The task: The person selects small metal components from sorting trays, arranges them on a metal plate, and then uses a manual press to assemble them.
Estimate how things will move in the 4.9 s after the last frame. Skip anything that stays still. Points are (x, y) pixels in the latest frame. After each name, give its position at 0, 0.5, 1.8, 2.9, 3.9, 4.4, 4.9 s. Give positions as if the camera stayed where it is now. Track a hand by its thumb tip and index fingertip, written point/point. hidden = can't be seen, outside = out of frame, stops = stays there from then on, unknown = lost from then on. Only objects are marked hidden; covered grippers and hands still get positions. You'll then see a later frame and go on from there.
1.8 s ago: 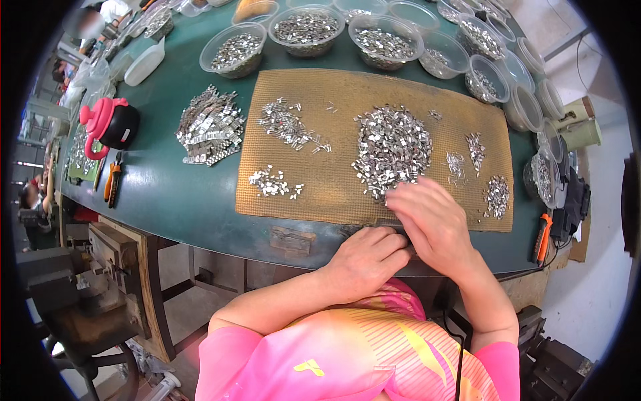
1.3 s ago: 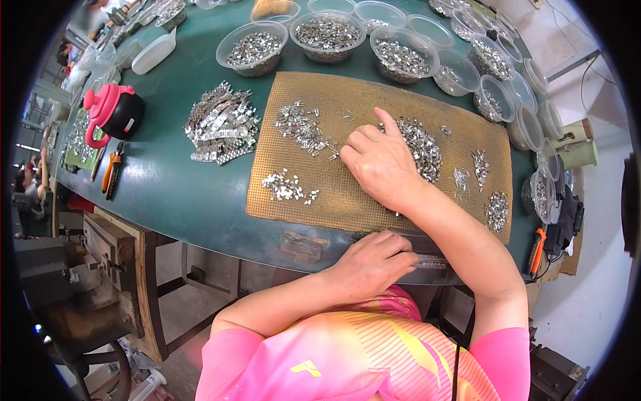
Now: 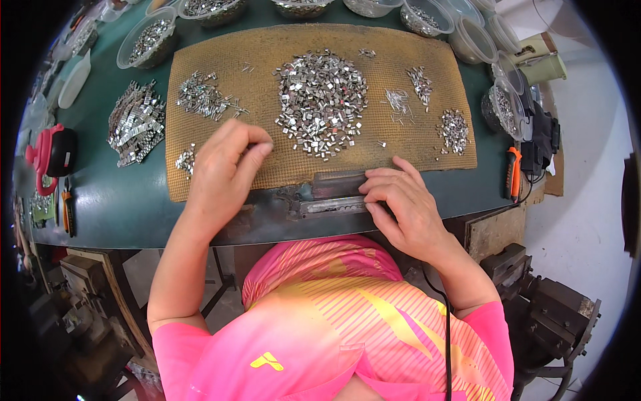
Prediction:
long metal jig plate: (335, 206) (330, 205) (332, 206) (363, 202) (408, 224) (490, 296) (497, 293)
left hand: (263, 147)/(261, 142) (299, 171)/(300, 167) (297, 179)/(304, 162) (323, 220)/(350, 201) (356, 213)/(370, 194) (480, 269)/(496, 264) (477, 283)/(487, 276)
right hand: (368, 206)/(370, 199) (368, 208)/(367, 203) (362, 207)/(362, 198) (395, 216)/(398, 188) (412, 259)/(433, 229) (453, 314)/(476, 311) (448, 297)/(497, 295)

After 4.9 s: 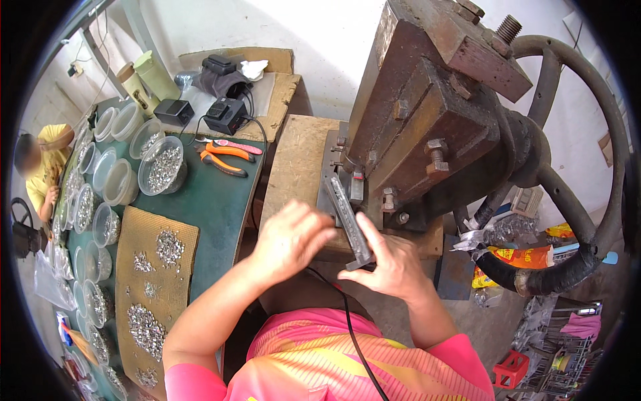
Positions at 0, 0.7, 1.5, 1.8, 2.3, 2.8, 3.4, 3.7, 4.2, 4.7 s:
long metal jig plate: (349, 221) (348, 213) (353, 205) (361, 196) (355, 194) (361, 191) (359, 190) (359, 192) (356, 194) (363, 187)
left hand: (333, 239)/(328, 224) (341, 264)/(335, 250) (342, 243)/(336, 226) (352, 225)/(347, 211) (361, 225)/(353, 192) (364, 223)/(355, 178) (365, 222)/(356, 179) (366, 225)/(357, 182) (366, 226)/(356, 181) (381, 214)/(360, 178)
right hand: (341, 277)/(361, 211) (485, 257)/(505, 243) (610, 220)/(605, 195) (619, 216)/(611, 189) (562, 261)/(577, 250) (623, 169)/(616, 168) (618, 176)/(611, 170) (564, 256)/(570, 250) (612, 219)/(608, 205) (592, 239)/(597, 224)

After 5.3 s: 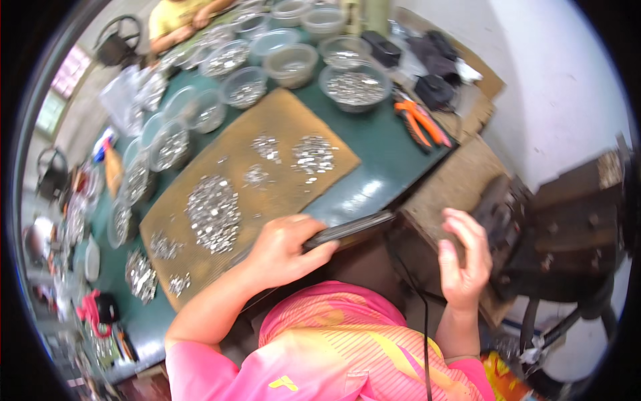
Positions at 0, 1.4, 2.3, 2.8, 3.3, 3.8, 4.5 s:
long metal jig plate: (343, 231) (274, 254) (263, 259) stops
handful of small metal links: hidden hidden hidden hidden hidden (251, 92) (228, 99)
left hand: (332, 251)/(321, 237) (281, 269)/(266, 251) (262, 282)/(246, 268) (240, 276)/(230, 270) (140, 277)/(137, 276) (156, 275)/(151, 271) (171, 265)/(166, 259)
right hand: (441, 243)/(450, 222) (308, 245)/(288, 230) (306, 250)/(291, 226) (247, 95)/(245, 86) (264, 96)/(259, 85) (254, 98)/(252, 94) (231, 105)/(229, 104)

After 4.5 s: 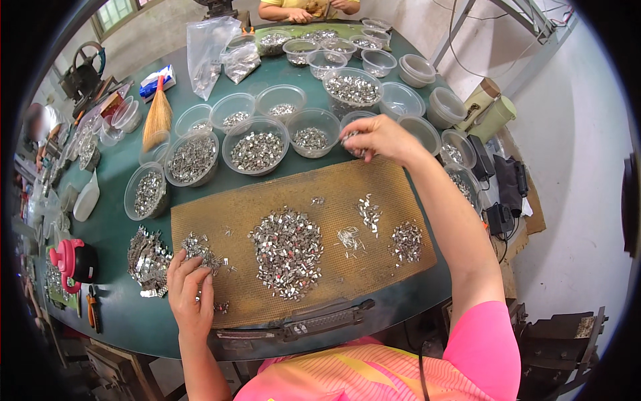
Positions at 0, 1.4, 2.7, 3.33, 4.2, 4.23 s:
clear plastic bowl of metal pins: (422, 134) (413, 139) (426, 129) (381, 245) (369, 258) (370, 257)
handful of small metal links: (354, 142) (330, 193) stops
left hand: (205, 277)/(204, 270) (222, 281)/(223, 276) (249, 283)/(250, 278) (320, 304)/(324, 294) (346, 312)/(348, 291) (346, 312)/(349, 291)
right hand: (345, 144)/(340, 141) (415, 129)/(418, 118) (447, 122)/(445, 122) (409, 242)/(412, 233) (384, 286)/(391, 276) (385, 285)/(392, 276)

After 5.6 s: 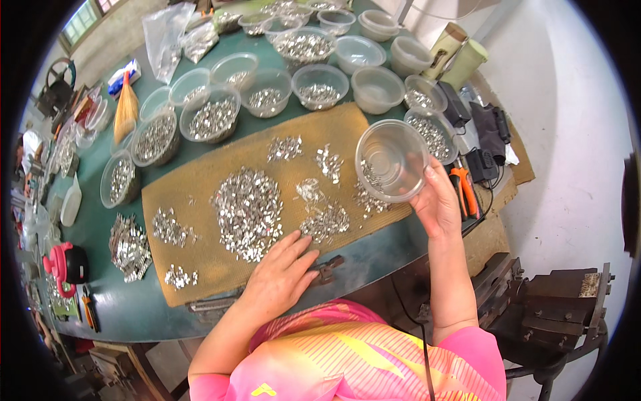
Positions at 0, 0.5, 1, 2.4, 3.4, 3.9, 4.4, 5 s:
long metal jig plate: (320, 273) (320, 273) (320, 273) (320, 273) (320, 273) (320, 273) (298, 279) (296, 279)
clear plastic bowl of metal pins: (392, 160) (380, 80) (376, 88) stops
left hand: (313, 275)/(314, 253) (310, 276)/(311, 255) (310, 274)/(312, 254) (286, 283)/(287, 262) (265, 285)/(266, 269) (271, 287)/(272, 271) (276, 290)/(277, 276) (278, 289)/(276, 274)
right hand: (427, 168)/(421, 153) (408, 73)/(404, 71) (389, 119)/(387, 110) (344, 190)/(345, 184) (348, 193)/(350, 192) (351, 255)/(350, 249) (326, 276)/(328, 270) (328, 279)/(326, 272)

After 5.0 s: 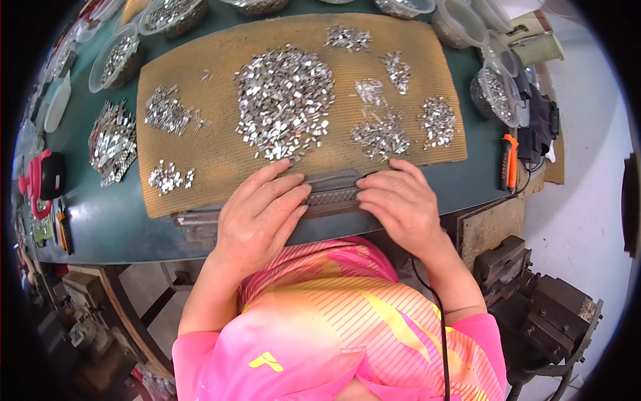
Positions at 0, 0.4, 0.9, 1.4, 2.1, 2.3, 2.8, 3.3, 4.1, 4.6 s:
long metal jig plate: (330, 197) (332, 198) (347, 200) (347, 200) (347, 200) (347, 200) (347, 200) (347, 200) (347, 200) (350, 196)
left hand: (299, 206)/(304, 186) (308, 231)/(313, 190) (290, 226)/(303, 172) (299, 217)/(306, 169) (388, 155)/(393, 148) (397, 149)/(402, 140) (401, 142)/(404, 136) (359, 153)/(362, 145) (334, 205)/(340, 196) (334, 201)/(341, 190)
right hand: (363, 206)/(365, 198) (366, 199)/(367, 193) (404, 178)/(405, 164) (379, 172)/(380, 144) (421, 159)/(423, 152) (419, 160)/(421, 154) (420, 158)/(422, 154) (412, 150)/(423, 155) (413, 170)/(419, 166) (358, 206)/(357, 193)

